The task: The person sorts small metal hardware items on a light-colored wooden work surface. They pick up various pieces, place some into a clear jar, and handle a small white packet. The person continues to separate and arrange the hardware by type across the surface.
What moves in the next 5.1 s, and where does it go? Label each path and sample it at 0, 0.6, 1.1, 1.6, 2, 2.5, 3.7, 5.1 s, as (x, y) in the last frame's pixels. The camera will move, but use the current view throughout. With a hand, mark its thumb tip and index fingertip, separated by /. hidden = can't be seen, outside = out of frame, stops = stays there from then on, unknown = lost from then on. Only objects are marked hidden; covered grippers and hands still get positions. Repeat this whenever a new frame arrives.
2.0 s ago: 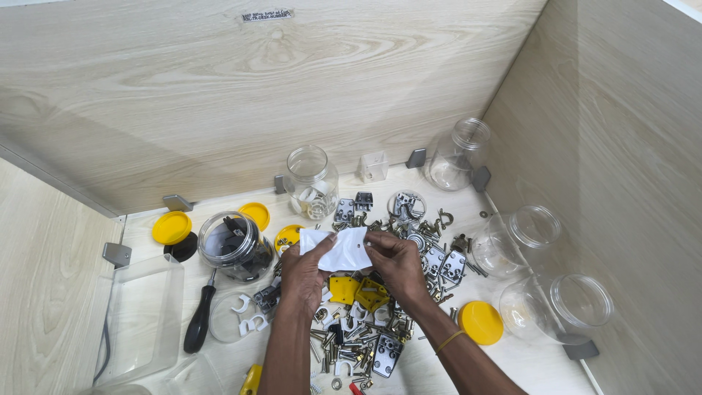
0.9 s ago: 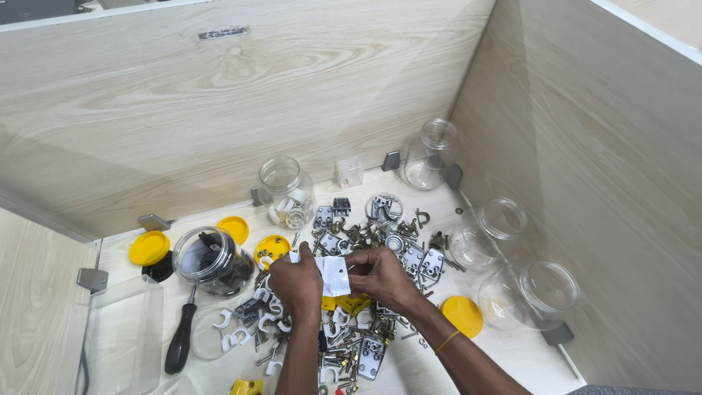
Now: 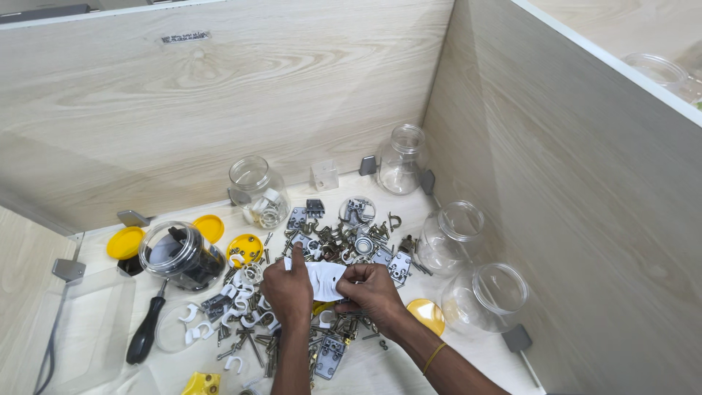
small white packet: (320, 280) (320, 275) (326, 263) (325, 262) (324, 264) (324, 263) (351, 221) (361, 241)
left hand: (297, 243)/(298, 271) (299, 250)/(301, 262) (305, 241)/(307, 261) (305, 239)/(308, 256) (306, 241)/(309, 258) (304, 239)/(311, 257) (343, 234)/(340, 231) (345, 239)/(351, 235)
right hand: (336, 285)/(337, 289) (366, 261)/(365, 255) (352, 259)/(350, 253) (349, 262)/(349, 244) (345, 258)/(345, 246) (351, 254)/(348, 240) (388, 211)/(378, 207) (389, 227)/(388, 225)

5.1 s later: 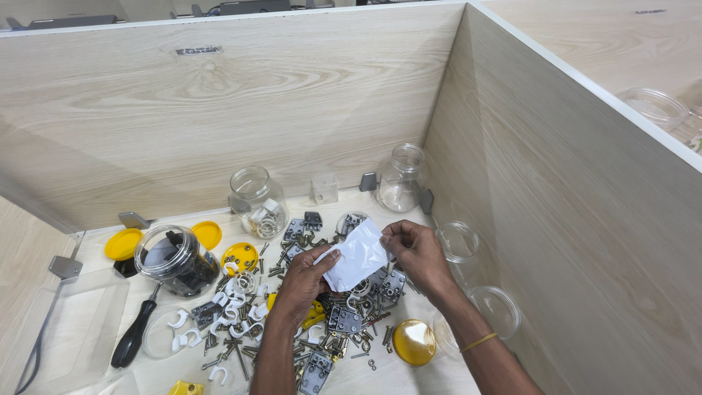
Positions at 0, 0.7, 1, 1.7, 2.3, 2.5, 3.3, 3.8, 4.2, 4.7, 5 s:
small white packet: (354, 256) (369, 246) (378, 248) (379, 256) (387, 250) (384, 249) (383, 252) (371, 245) (360, 253) (366, 277) (368, 287)
left hand: (338, 253)/(346, 250) (351, 247)/(364, 246) (360, 251)/(369, 262) (355, 264)/(362, 267) (361, 260)/(369, 266) (358, 261)/(366, 259) (360, 252)/(367, 258) (365, 258)/(370, 243) (357, 253)/(362, 245) (361, 273)/(365, 269) (363, 288)/(364, 291)
right hand: (383, 243)/(383, 241) (367, 243)/(368, 240) (367, 246)/(367, 240) (365, 259)/(370, 243) (371, 258)/(358, 254) (366, 259)/(351, 254) (362, 273)/(361, 271) (355, 276)/(347, 235) (372, 234)/(358, 225) (380, 257)/(362, 246) (387, 271)/(371, 254)

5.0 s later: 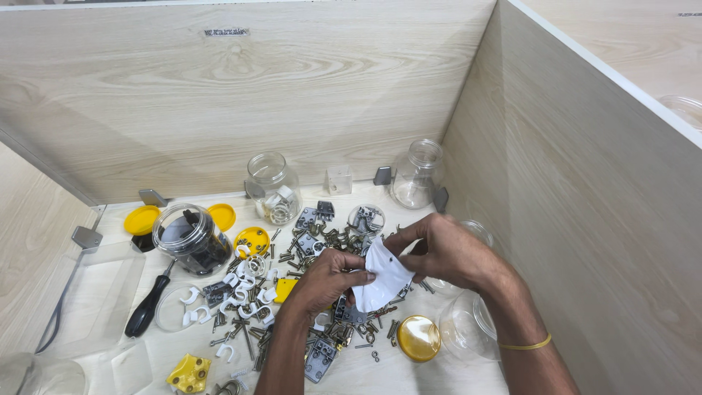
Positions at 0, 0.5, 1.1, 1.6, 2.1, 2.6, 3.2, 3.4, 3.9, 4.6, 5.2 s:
small white packet: (381, 278) (367, 279) (356, 276) (359, 276) (326, 273) (294, 271) (252, 274) (231, 286) (191, 302) (189, 295) (102, 271)
left hand: (375, 278)/(376, 281) (358, 269)/(363, 274) (356, 263)/(359, 258) (345, 269)/(354, 262) (311, 269)/(312, 261) (277, 283)/(280, 258) (214, 287)/(227, 266) (182, 294)/(197, 278) (119, 285)/(132, 286) (114, 276)/(122, 280) (63, 275)/(39, 278)
right hand: (401, 263)/(386, 245) (401, 277)/(392, 270) (380, 276)/(379, 269) (396, 275)/(384, 265) (396, 230)/(394, 232) (372, 257)/(369, 264) (220, 249)/(227, 235) (174, 265)/(180, 255) (130, 278)/(136, 267) (128, 268)/(140, 252) (190, 250)/(191, 248)

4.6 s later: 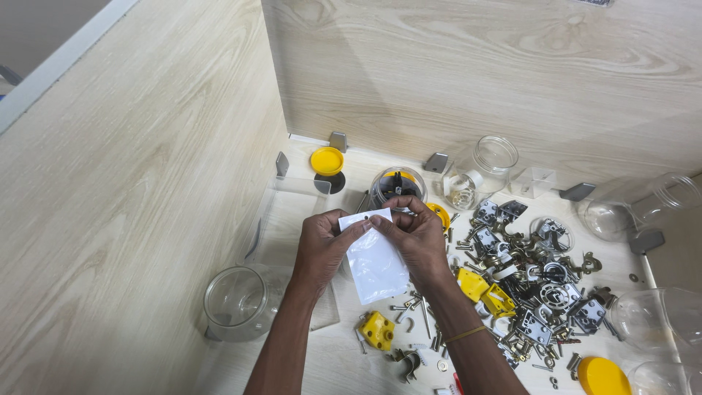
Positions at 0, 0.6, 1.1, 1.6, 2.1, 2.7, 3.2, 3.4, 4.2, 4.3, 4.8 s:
small white packet: (374, 256) (292, 200) (295, 219) stops
small black plastic clip: hidden hidden hidden hidden hidden hidden (547, 286) (562, 277) (495, 193) (477, 188) hidden
flat black plastic piece: hidden hidden hidden hidden hidden hidden (531, 289) (517, 284) (462, 239) (453, 233) (406, 220)
left hand: (368, 224)/(366, 229) (299, 200)/(275, 194) (383, 228)/(373, 219) (479, 261)/(469, 249) (543, 295)/(534, 272) (520, 302)/(522, 288) (527, 295)/(529, 282) (524, 290)/(520, 279) (472, 244)/(475, 252) (463, 239)/(468, 242) (425, 224)/(419, 219)
right hand: (375, 220)/(382, 207) (429, 222)/(423, 218) (505, 243)/(497, 239) (578, 282)/(578, 276) (573, 301)/(581, 279) (549, 292)/(551, 283) (545, 288)/(553, 281) (556, 279)/(561, 275) (503, 193)/(494, 184) (487, 187)/(482, 175) (443, 188)/(442, 172)

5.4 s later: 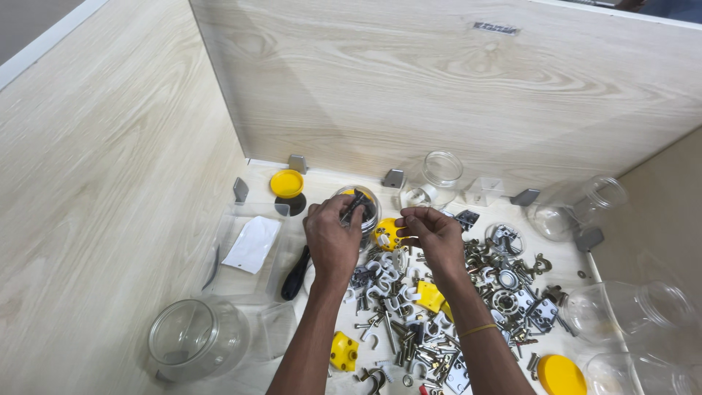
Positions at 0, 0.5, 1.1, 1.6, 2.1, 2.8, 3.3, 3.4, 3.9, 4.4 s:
small black bracket: hidden hidden hidden hidden hidden (471, 293) (484, 278) (489, 271) (484, 252) (428, 235)
thin black hardware piece: hidden hidden hidden hidden hidden (458, 289) (463, 279) (472, 271) (456, 262) (400, 236)
left hand: (361, 211)/(351, 200) (375, 225)/(357, 206) (454, 306)/(450, 288) (459, 300)/(472, 277) (455, 293)/(462, 279) (461, 297)/(462, 284) (476, 287)/(474, 278) (480, 280)/(483, 277) (465, 268)/(470, 268) (410, 237)/(401, 238)
right hand: (410, 217)/(403, 213) (452, 236)/(444, 232) (499, 312)/(505, 298) (494, 318)/(493, 305) (471, 303)/(470, 286) (471, 307)/(473, 290) (487, 288)/(486, 277) (497, 274)/(492, 266) (494, 253)/(485, 245) (424, 247)/(428, 229)

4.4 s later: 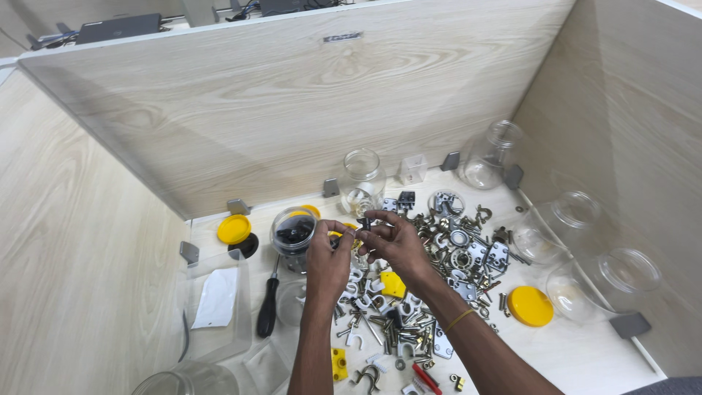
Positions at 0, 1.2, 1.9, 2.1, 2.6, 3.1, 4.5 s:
small black bracket: (365, 223) (311, 227) hidden hidden hidden hidden hidden
thin black hardware piece: (341, 233) (284, 233) hidden hidden hidden hidden hidden
left hand: (349, 231)/(344, 234) (286, 237)/(285, 239) (297, 230)/(293, 232) (297, 228)/(295, 225) (316, 226)/(309, 227) (439, 278)/(418, 240) (434, 284)/(434, 270)
right hand: (363, 235)/(364, 217) (311, 233)/(315, 222) (311, 220)/(322, 206) (329, 231)/(336, 222) (379, 241)/(383, 239) (455, 327)/(458, 255) (471, 285)/(461, 264)

